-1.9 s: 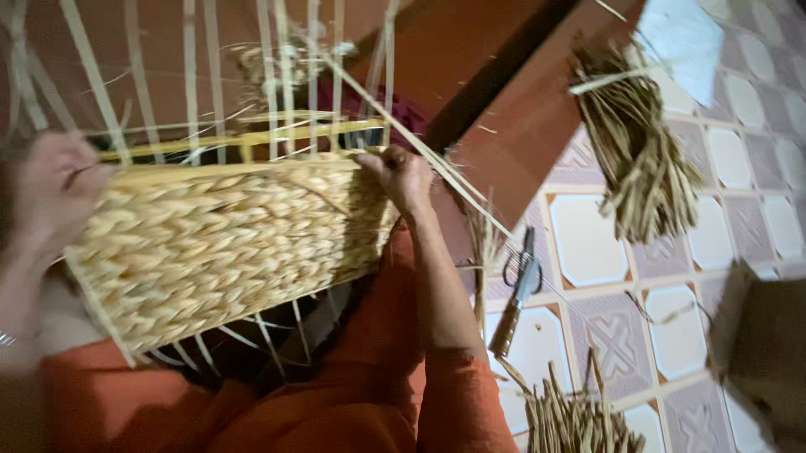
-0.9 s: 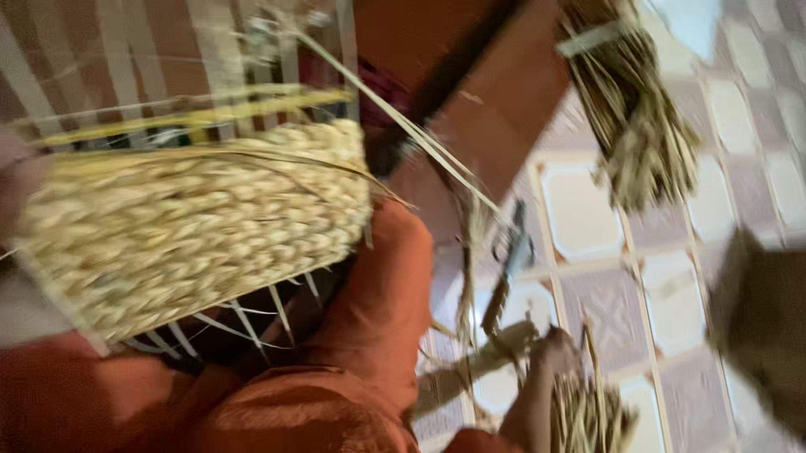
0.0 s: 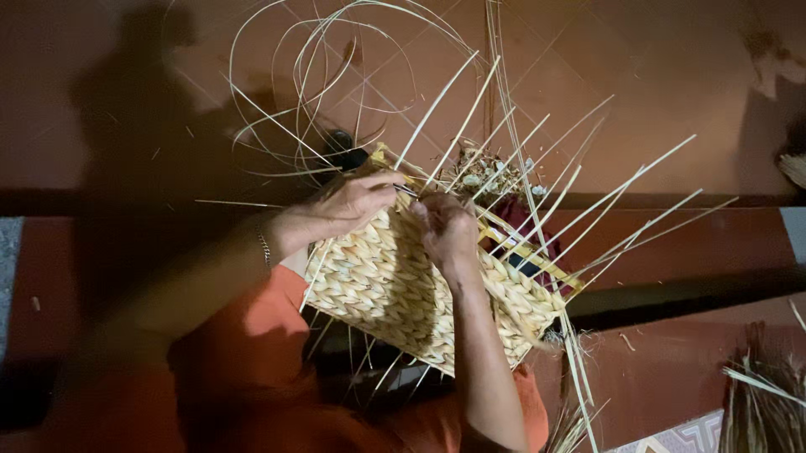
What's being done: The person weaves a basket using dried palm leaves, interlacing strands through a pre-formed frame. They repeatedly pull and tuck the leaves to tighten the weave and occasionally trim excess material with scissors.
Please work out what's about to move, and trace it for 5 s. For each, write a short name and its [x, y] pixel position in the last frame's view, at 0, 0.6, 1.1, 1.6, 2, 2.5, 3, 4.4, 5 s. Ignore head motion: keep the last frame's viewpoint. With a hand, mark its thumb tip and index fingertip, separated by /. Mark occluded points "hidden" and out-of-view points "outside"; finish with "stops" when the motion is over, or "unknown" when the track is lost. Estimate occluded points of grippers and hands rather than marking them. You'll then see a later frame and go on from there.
left hand: [388, 203]/[394, 201] [395, 191]/[397, 183] [397, 187]/[420, 181] [393, 210]/[405, 206] [431, 210]/[421, 209] [412, 193]/[416, 187] [419, 200]/[423, 205] [423, 202]/[432, 189] [434, 220]/[449, 223]
right hand: [417, 203]/[423, 209] [412, 203]/[430, 201] [436, 244]/[444, 231] [463, 210]/[467, 215] [463, 228]/[461, 224] [435, 226]/[452, 225] [453, 259]/[455, 249] [452, 244]/[461, 243] [467, 264]/[471, 256]

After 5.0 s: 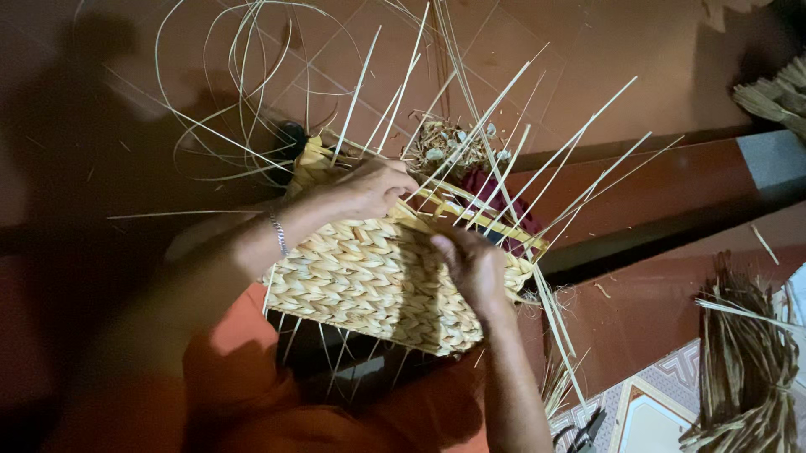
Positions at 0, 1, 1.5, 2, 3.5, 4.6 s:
left hand: [395, 193]/[411, 194] [391, 191]/[394, 200] [395, 180]/[422, 134] [411, 201]/[427, 205] [415, 193]/[423, 178] [300, 141]/[308, 159]
right hand: [433, 233]/[437, 224] [434, 205]/[449, 207] [442, 231]/[449, 228] [451, 244]/[448, 238] [455, 234]/[473, 242] [517, 300]/[545, 288]

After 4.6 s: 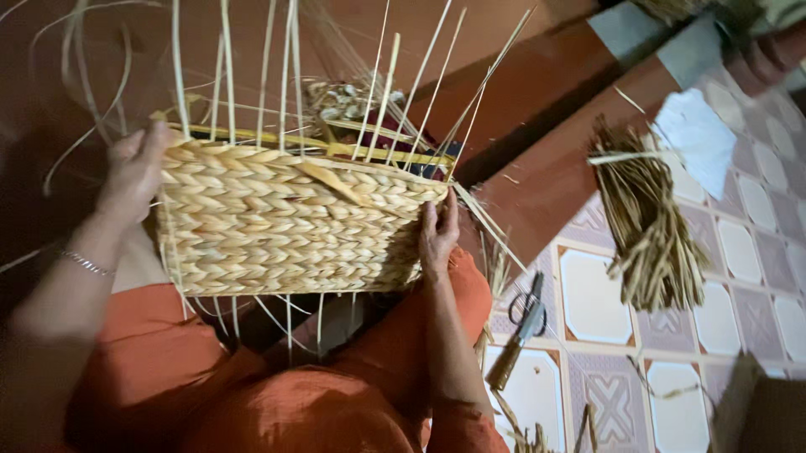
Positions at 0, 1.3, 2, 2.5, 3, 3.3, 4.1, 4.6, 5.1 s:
woven palm-leaf basket with yellow frame: [300, 214] hidden hidden [390, 242] [409, 242] [408, 245] stops
single dried palm leaf strand: [587, 425] [587, 425] outside [594, 387] [477, 224] [475, 221] [481, 228] [483, 247] hidden
right hand: [430, 203]/[449, 184] [505, 320]/[516, 313] outside [589, 392]/[599, 391] [476, 234]/[481, 239] [446, 210]/[460, 214] [458, 253]/[465, 244] [524, 315]/[526, 309] [471, 249]/[484, 247]

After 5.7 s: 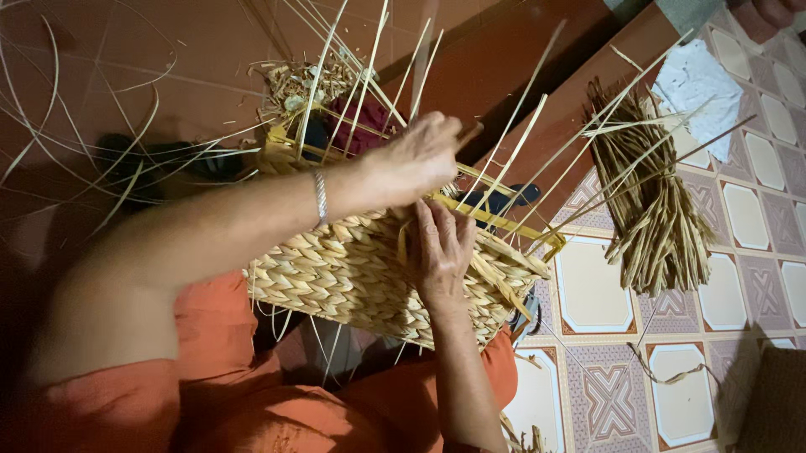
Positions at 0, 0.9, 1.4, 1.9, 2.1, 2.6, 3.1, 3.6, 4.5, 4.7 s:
left hand: [424, 158]/[438, 158] [393, 135]/[387, 129] [397, 189]/[419, 186] [406, 192]/[408, 174] [407, 179]/[403, 157] [410, 208]/[435, 170] [416, 203]/[438, 190] [453, 197]/[466, 180] [416, 199]/[423, 198] [390, 204]/[398, 208]
right hand: [409, 225]/[421, 197] [439, 225]/[434, 217] [415, 220]/[415, 202] [422, 220]/[430, 218] [428, 226]/[433, 219] [456, 198]/[457, 194] [452, 223]/[440, 193] [458, 219]/[457, 194] [448, 213]/[447, 213] [443, 215]/[444, 217]

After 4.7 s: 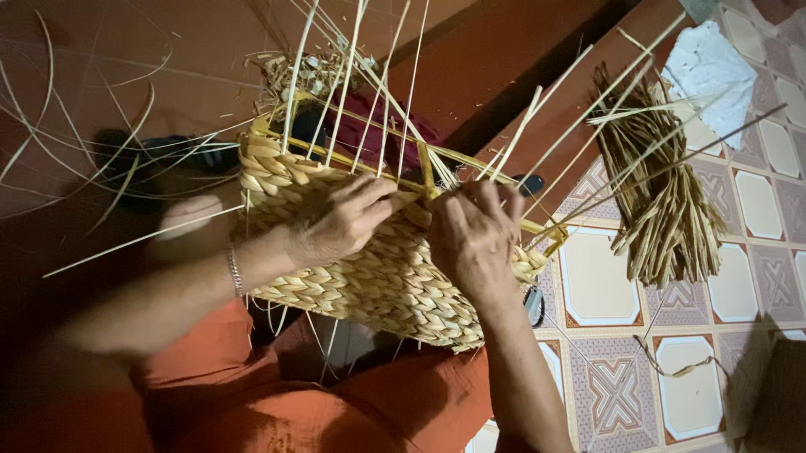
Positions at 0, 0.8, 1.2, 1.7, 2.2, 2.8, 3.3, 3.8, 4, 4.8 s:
left hand: [388, 198]/[395, 202] [393, 195]/[412, 200] [411, 194]/[418, 196] [453, 196]/[443, 204] [425, 207]/[466, 196] [443, 236]/[447, 221] [452, 217]/[450, 214] [443, 190]/[445, 186] [444, 187]/[460, 185] [444, 243]/[466, 233]
right hand: [442, 208]/[442, 210] [477, 283]/[470, 281] [520, 264]/[534, 271] [449, 273]/[458, 264] [481, 262]/[498, 263] [507, 219]/[512, 215] [508, 256]/[508, 240] [467, 243]/[483, 248] [471, 258]/[488, 252] [503, 254]/[494, 236]

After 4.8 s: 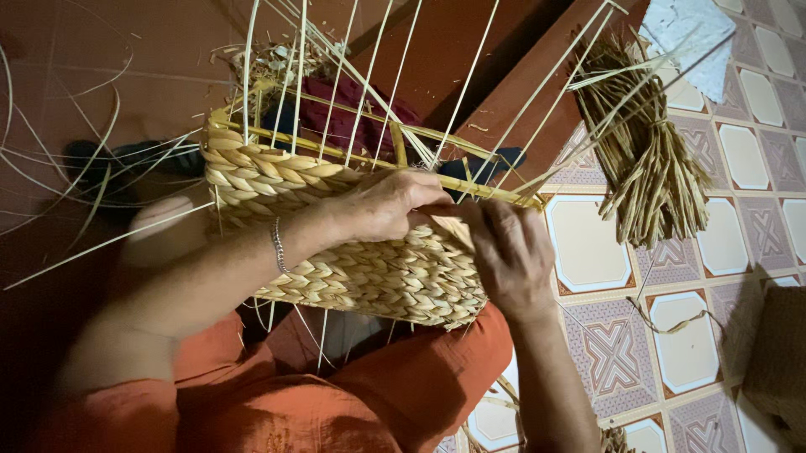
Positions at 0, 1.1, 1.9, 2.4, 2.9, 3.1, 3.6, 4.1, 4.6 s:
left hand: [426, 220]/[447, 207] [432, 181]/[454, 151] [446, 188]/[464, 187] [462, 227]/[459, 221] [450, 208]/[452, 211] [450, 199]/[444, 204] [405, 164]/[403, 179] [413, 172]/[404, 168] [405, 170]/[422, 160]
right hand: [482, 222]/[471, 205] [456, 212]/[465, 220] [467, 247]/[475, 244] [511, 223]/[515, 224] [480, 217]/[499, 216] [468, 207]/[498, 224] [490, 210]/[500, 212] [464, 181]/[477, 198] [472, 180]/[484, 176]

